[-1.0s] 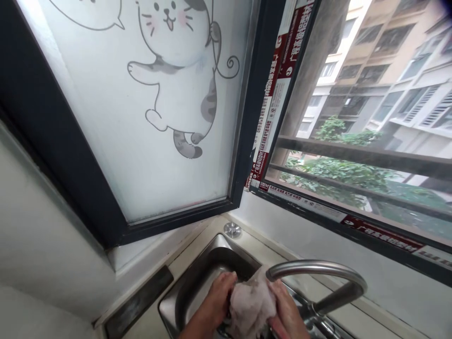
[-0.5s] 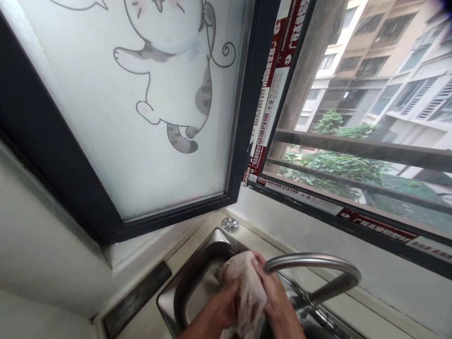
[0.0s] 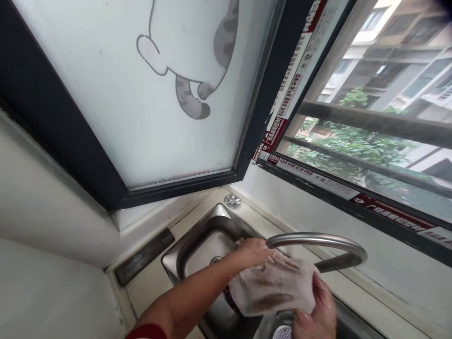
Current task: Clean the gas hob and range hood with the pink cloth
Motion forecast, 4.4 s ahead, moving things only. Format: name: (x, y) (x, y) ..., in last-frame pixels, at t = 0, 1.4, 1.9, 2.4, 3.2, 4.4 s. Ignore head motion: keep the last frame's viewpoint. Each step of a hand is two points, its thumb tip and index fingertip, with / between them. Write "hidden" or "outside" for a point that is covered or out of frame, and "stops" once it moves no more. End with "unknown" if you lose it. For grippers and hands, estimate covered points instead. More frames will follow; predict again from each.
pink cloth with purple pattern: (274, 285) (245, 265) (237, 256) (246, 264) (248, 253) (277, 260)
left hand: (273, 252)/(268, 254) (237, 241)/(232, 241) unknown
right hand: (313, 273)/(301, 265) (267, 260)/(247, 255) (233, 249)/(234, 248) (250, 248)/(250, 252) (263, 250)/(244, 255) (305, 249)/(292, 242)

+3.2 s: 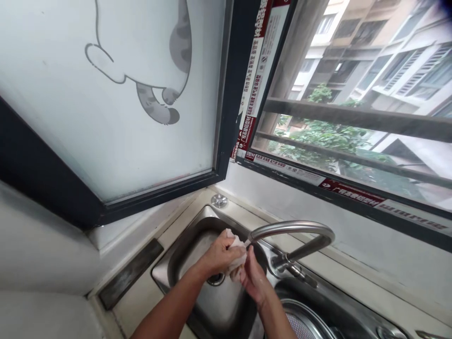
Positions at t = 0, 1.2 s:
pink cloth with purple pattern: (236, 252) (263, 254)
left hand: (246, 251)/(240, 259) (244, 245)/(250, 239)
right hand: (250, 247)/(233, 254) (287, 240)/(275, 235)

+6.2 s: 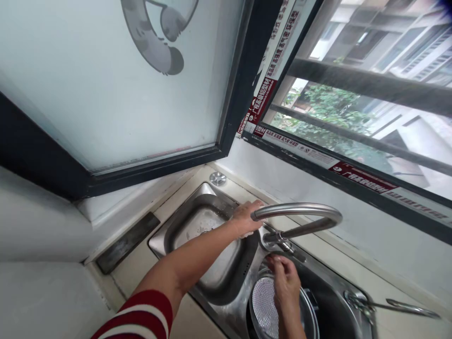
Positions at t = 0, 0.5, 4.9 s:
pink cloth with purple pattern: (253, 224) (233, 235) hidden
left hand: (265, 215)/(257, 204) (244, 232)/(241, 211) unknown
right hand: (276, 258)/(277, 258) (291, 257)/(304, 259) unknown

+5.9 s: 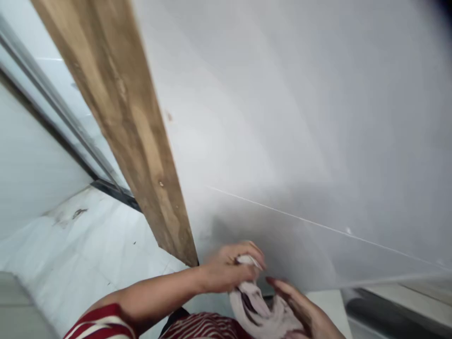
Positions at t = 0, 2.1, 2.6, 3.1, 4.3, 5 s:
pink cloth with purple pattern: (260, 309) outside outside outside outside outside
left hand: (262, 270)/(261, 269) outside outside outside outside outside
right hand: (261, 316)/(253, 289) outside unknown

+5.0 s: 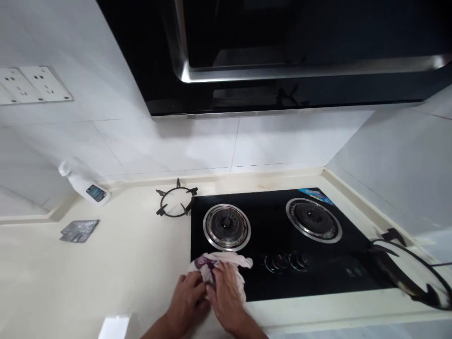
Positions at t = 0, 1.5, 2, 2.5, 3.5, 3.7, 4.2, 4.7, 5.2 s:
pink cloth with purple pattern: (222, 272) (204, 214) (246, 207) (218, 201) (205, 237) (205, 224) (202, 219) (213, 258) (231, 259)
left hand: (206, 300)/(207, 294) (213, 209)/(212, 206) (259, 207)/(257, 209) (222, 203)/(221, 196) (206, 223)/(207, 220) (209, 209)/(210, 205) (218, 212)/(215, 205) (230, 261)/(231, 247) (258, 263)/(255, 245)

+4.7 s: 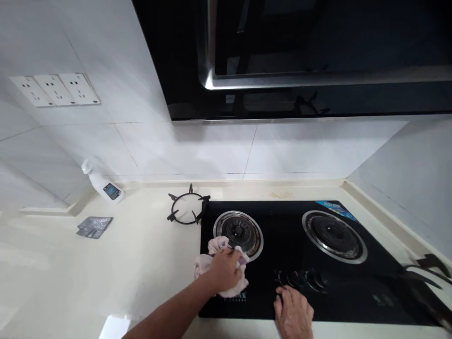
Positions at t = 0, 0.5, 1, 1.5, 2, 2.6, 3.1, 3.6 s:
pink cloth with purple pattern: (222, 266) (242, 269) (210, 276) (204, 272) (185, 264) (196, 245) (207, 227) (204, 258)
left hand: (241, 271)/(242, 256) (271, 277)/(267, 256) (213, 257)/(211, 240) (186, 254)/(185, 256) (198, 247)/(204, 236) (219, 240)/(220, 234) (231, 215)/(229, 216) (227, 247)/(223, 243)

